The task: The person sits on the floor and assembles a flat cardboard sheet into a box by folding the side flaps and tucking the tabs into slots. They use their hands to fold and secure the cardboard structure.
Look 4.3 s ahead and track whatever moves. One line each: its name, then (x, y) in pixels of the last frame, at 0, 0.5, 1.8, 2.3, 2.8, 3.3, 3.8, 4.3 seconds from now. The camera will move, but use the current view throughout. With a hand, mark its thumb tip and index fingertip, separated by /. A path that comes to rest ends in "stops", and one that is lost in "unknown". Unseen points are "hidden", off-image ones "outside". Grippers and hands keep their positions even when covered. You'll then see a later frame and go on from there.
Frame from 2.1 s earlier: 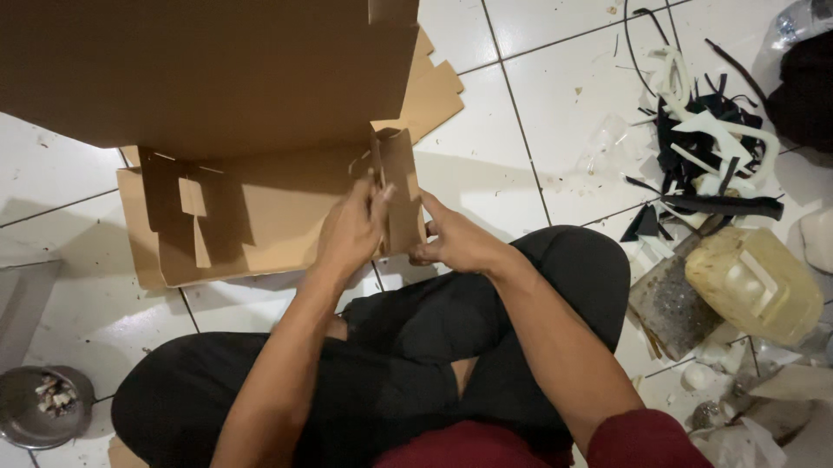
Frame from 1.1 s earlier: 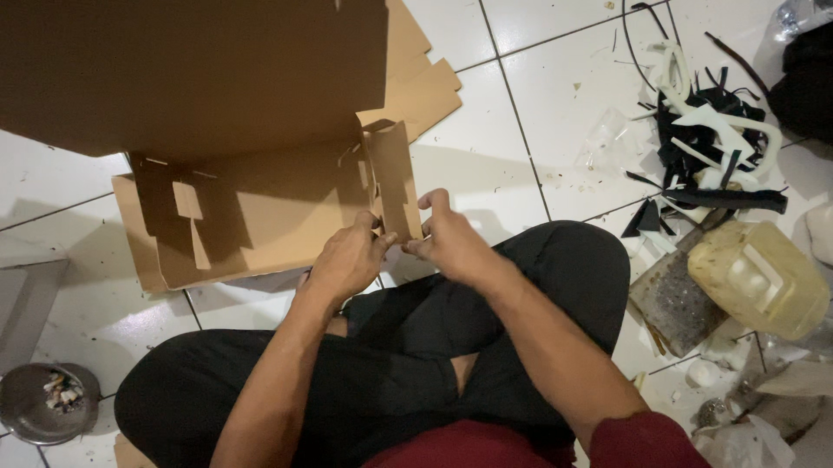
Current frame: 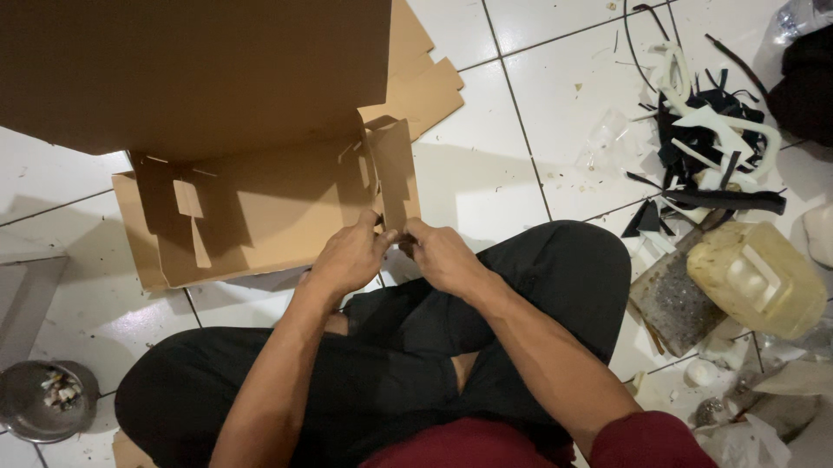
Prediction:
brown cardboard box with lid: (254, 148) (254, 150) (244, 154) (237, 162) (233, 164) (247, 154) (237, 151) (243, 148)
left hand: (390, 233)/(377, 226) (382, 235)/(372, 235) (389, 233)/(377, 227) (391, 230)/(379, 225) (385, 221)/(378, 227) (390, 221)/(372, 229) (381, 217)/(358, 192) (389, 223)/(372, 173)
right hand: (415, 245)/(406, 238) (415, 240)/(408, 238) (403, 240)/(394, 223) (404, 248)/(396, 197) (405, 245)/(391, 222) (388, 266)/(387, 256) (372, 147)/(379, 124) (371, 136)/(365, 136)

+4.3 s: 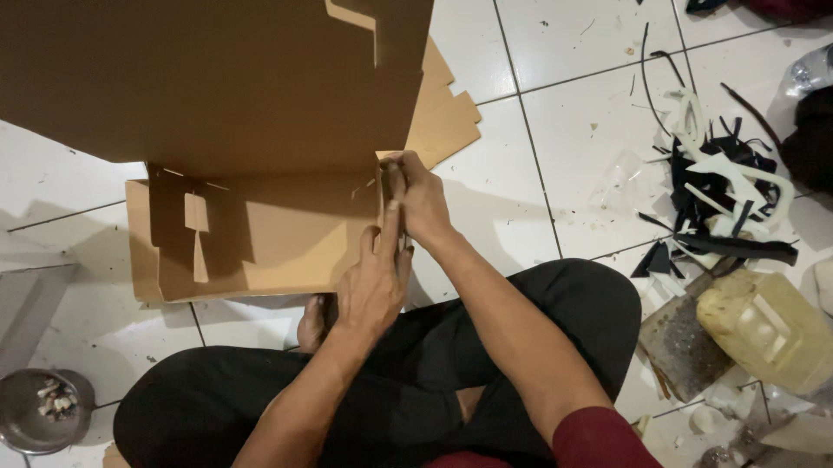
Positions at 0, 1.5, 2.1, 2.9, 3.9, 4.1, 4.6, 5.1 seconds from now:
brown cardboard box with lid: (267, 172) (265, 171) (264, 174) (259, 177) (257, 180) (257, 181) (245, 181) (241, 178)
left hand: (404, 253)/(391, 202) (417, 252)/(381, 208) (421, 253)/(385, 213) (394, 215)/(384, 192) (376, 205)/(372, 169) (377, 206)/(374, 168) (374, 206)/(372, 169) (363, 191)/(365, 159)
right hand: (392, 166)/(386, 164) (396, 169)/(390, 165) (398, 170)/(391, 164) (398, 155)/(378, 168) (377, 162)/(372, 169) (374, 170)/(374, 172) (377, 160)/(360, 154) (351, 158)/(360, 152)

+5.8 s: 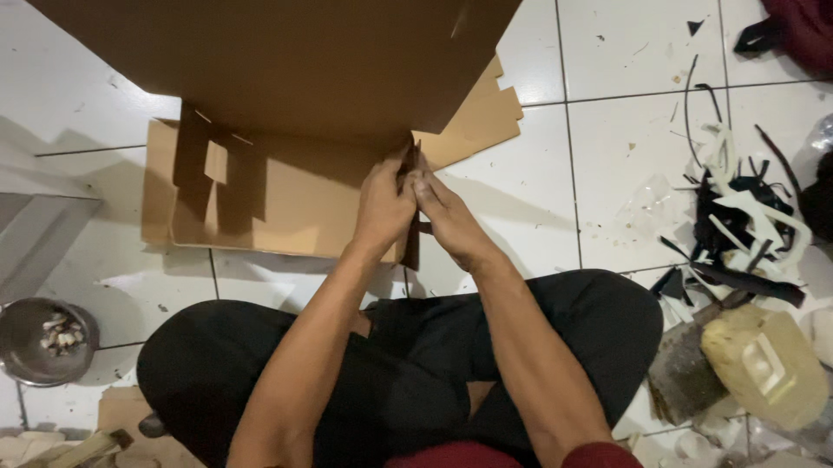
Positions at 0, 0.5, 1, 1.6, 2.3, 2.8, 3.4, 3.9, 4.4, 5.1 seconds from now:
brown cardboard box with lid: (297, 137) (303, 135) (285, 125) (279, 123) (268, 132) (319, 135) (317, 139) (327, 143) (336, 145) (346, 137)
left hand: (416, 172)/(413, 159) (415, 202)/(412, 191) (393, 245)/(397, 240) (389, 236)/(396, 231) (398, 236)/(402, 230) (425, 264)/(425, 236) (427, 256)/(422, 235) (443, 262)/(431, 238) (448, 262)/(441, 246) (460, 247)/(454, 241)
right hand: (410, 170)/(411, 157) (399, 286)/(413, 204) (402, 252)/(410, 200) (410, 246)/(409, 216) (406, 253)/(413, 208) (434, 235)/(428, 246) (421, 162)/(424, 143) (420, 146)/(431, 162) (440, 143)/(443, 154) (441, 165)/(437, 137)

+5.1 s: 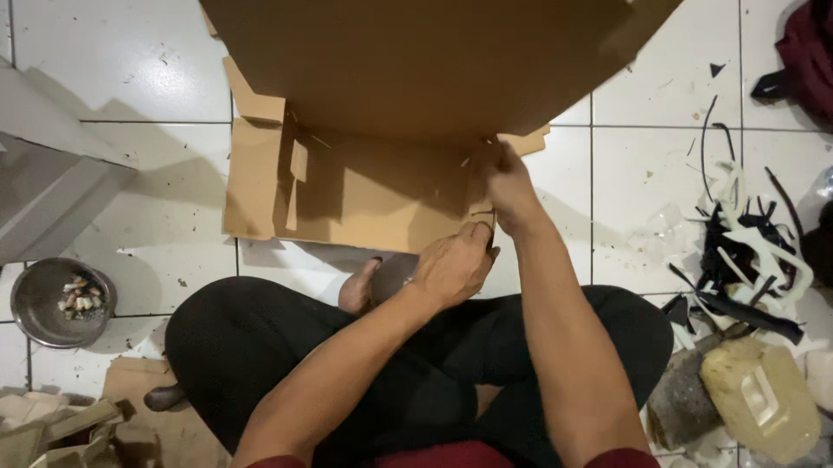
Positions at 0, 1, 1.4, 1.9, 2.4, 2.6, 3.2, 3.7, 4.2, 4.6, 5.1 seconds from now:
brown cardboard box with lid: (391, 135) (511, 131) (510, 130) (527, 126) (526, 126) (524, 126) (536, 126) (543, 125) (547, 124) (550, 127) (553, 128)
left hand: (487, 251)/(481, 245) (385, 175)/(386, 177) (356, 176)/(329, 170) (366, 212)/(342, 174) (381, 235)/(363, 188) (377, 232)/(363, 193) (397, 245)/(402, 241) (402, 243)/(408, 225) (415, 239)/(423, 221) (410, 243)/(420, 215) (412, 247)/(426, 212)
right hand: (479, 170)/(476, 145) (455, 184)/(473, 192) (407, 193)/(409, 176) (429, 174)/(434, 173) (427, 172)/(436, 180) (403, 194)/(425, 201) (426, 191)/(435, 214) (433, 186)/(437, 212) (427, 213)/(451, 227) stops

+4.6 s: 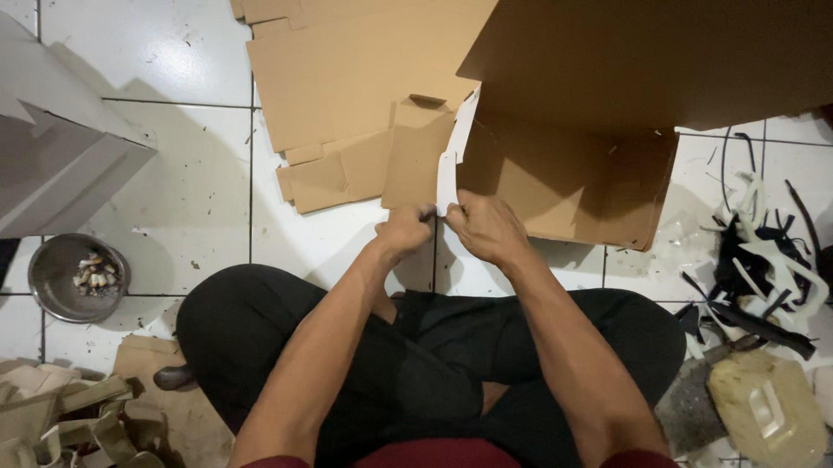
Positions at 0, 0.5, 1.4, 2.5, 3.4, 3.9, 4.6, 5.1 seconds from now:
brown cardboard box with lid: (573, 125) (577, 126) (580, 130) (589, 136) (588, 137) (596, 143) stops
left hand: (423, 235)/(434, 208) (425, 239)/(441, 204) (441, 182)/(437, 187) (423, 225)/(413, 167) (434, 221)/(429, 223) (440, 222)/(430, 221) (445, 223)/(433, 223) (444, 226)/(439, 229)
right hand: (451, 207)/(466, 222) (447, 209)/(464, 223) (449, 225)/(467, 205) (466, 232)/(473, 217) (465, 231)/(472, 217) (472, 223)/(473, 203) (467, 240)/(469, 230) (468, 232)/(470, 225)

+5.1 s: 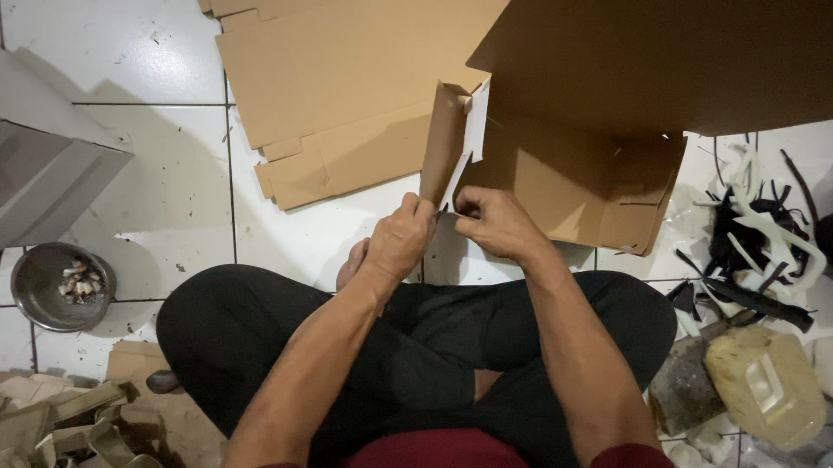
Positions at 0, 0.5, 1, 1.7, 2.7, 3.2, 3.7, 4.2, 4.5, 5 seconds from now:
brown cardboard box with lid: (583, 125) (584, 124) (585, 125) (580, 134) (574, 141) (581, 144) (584, 147) (586, 153) stops
left hand: (428, 216)/(423, 219) (429, 213)/(419, 218) (431, 215)/(424, 220) (431, 228)/(418, 162) (453, 122)/(458, 121) (465, 129)/(467, 102) (469, 135)/(481, 117) (438, 197)/(449, 175) (433, 252)/(438, 232) (442, 246)/(437, 246)
right hand: (451, 221)/(454, 213) (457, 221)/(455, 213) (456, 224)/(457, 213) (441, 227)/(455, 233) (434, 233)/(455, 243) (458, 176)/(467, 178) (469, 168)/(463, 175) (471, 157)/(481, 160) (473, 162)/(484, 164) (464, 254)/(468, 249)

